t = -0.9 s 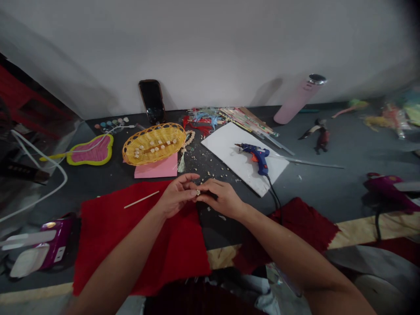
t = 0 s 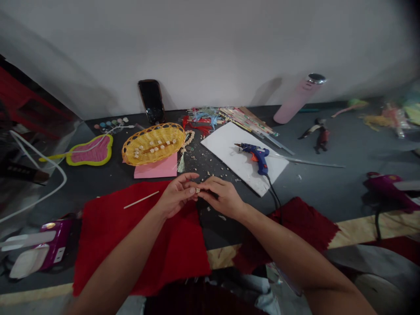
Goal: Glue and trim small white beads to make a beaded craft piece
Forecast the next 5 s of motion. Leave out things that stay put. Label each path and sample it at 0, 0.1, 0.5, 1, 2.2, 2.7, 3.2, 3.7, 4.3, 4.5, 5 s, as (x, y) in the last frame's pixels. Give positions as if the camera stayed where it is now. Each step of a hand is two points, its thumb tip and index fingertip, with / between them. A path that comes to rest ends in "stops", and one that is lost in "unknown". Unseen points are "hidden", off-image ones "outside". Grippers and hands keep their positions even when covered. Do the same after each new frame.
left hand: (197, 191)/(197, 177) (197, 191)/(198, 176) (197, 192)/(197, 176) (197, 192)/(199, 178) (198, 194)/(200, 182) (196, 189)/(197, 186) (197, 190)/(194, 189) (196, 188)/(195, 188) (197, 191)/(198, 185) (197, 190)/(199, 190) (198, 190)/(200, 191)
right hand: (201, 195)/(196, 189) (201, 196)/(196, 189) (201, 195)/(195, 190) (205, 191)/(197, 188) (206, 190)/(201, 191) (205, 192)/(199, 191) (205, 190)/(200, 191) (205, 187)/(201, 190) (201, 195)/(197, 190) stops

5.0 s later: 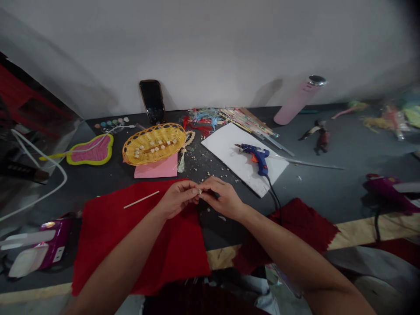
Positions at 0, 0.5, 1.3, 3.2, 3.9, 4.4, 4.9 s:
right hand: (202, 195)/(196, 189) (201, 196)/(197, 191) (200, 196)/(195, 191) (205, 194)/(197, 194) (212, 183)/(204, 179) (209, 194)/(198, 191) (229, 165)/(225, 165)

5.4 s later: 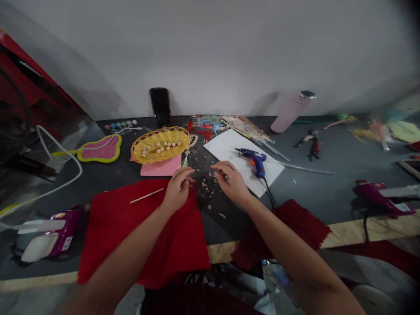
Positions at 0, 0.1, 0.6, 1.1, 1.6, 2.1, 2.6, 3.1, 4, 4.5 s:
thin wooden stick: (147, 195) (147, 195) (147, 195) (147, 195) (147, 195) (147, 195) (147, 195) (160, 192) (174, 183) (184, 177)
left hand: (187, 180)/(194, 171) (185, 179)/(191, 170) (186, 178)/(187, 168) (188, 181)/(193, 177) (188, 182)/(193, 180) (188, 182)/(193, 180) (177, 173)/(180, 170) (161, 191)/(161, 194) (206, 191)/(207, 190) (189, 177)/(187, 172)
right hand: (217, 173)/(210, 168) (215, 173)/(208, 167) (199, 170)/(197, 172) (214, 177)/(209, 178) (226, 172)/(219, 170) (229, 179)/(217, 179) (224, 176)/(218, 173) (224, 175)/(218, 174) (211, 188)/(209, 190) (222, 175)/(216, 174)

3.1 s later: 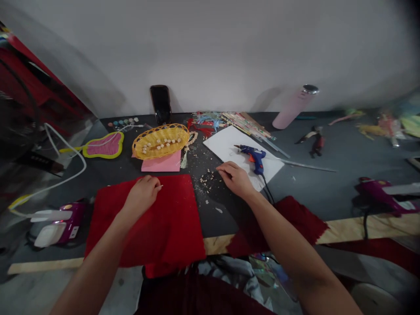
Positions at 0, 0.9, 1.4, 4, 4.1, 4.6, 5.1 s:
thin wooden stick: (159, 186) (173, 178) (182, 172) (185, 182) (185, 184) (195, 214) (180, 204)
red and white handled cutters: hidden hidden hidden (261, 177) (251, 181) (203, 182) (188, 179)
left hand: (160, 186)/(161, 188) (204, 186)/(205, 186) (187, 172)/(185, 168) (190, 173)/(189, 166) (189, 175)/(189, 168) (213, 193)/(210, 187) (192, 190)/(192, 182)
right hand: (221, 171)/(215, 170) (208, 184)/(206, 185) (219, 171)/(214, 170) (275, 193)/(271, 195) (268, 201)/(263, 200) (221, 201)/(218, 197) (256, 169)/(262, 161)

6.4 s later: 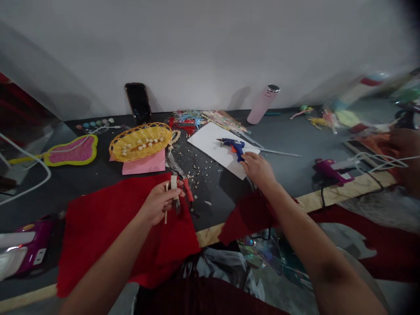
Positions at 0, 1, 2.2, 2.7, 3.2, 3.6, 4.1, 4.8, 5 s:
thin wooden stick: (166, 206) (164, 207) hidden (172, 196) hidden hidden hidden hidden hidden
red and white handled cutters: (178, 179) (177, 181) (173, 170) stops
small white bead: hidden hidden hidden (182, 173) (182, 182) (182, 184) stops

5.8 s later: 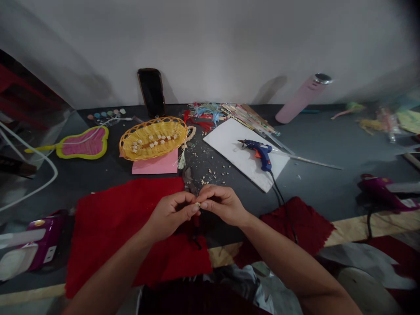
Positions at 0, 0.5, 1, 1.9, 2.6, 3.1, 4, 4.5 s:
left hand: (198, 207)/(199, 209) (197, 204)/(198, 205) (195, 202)/(196, 201) (196, 201)/(195, 205) (197, 205)/(198, 209) (195, 203)/(197, 206) (196, 201)/(194, 205) (196, 201)/(194, 206)

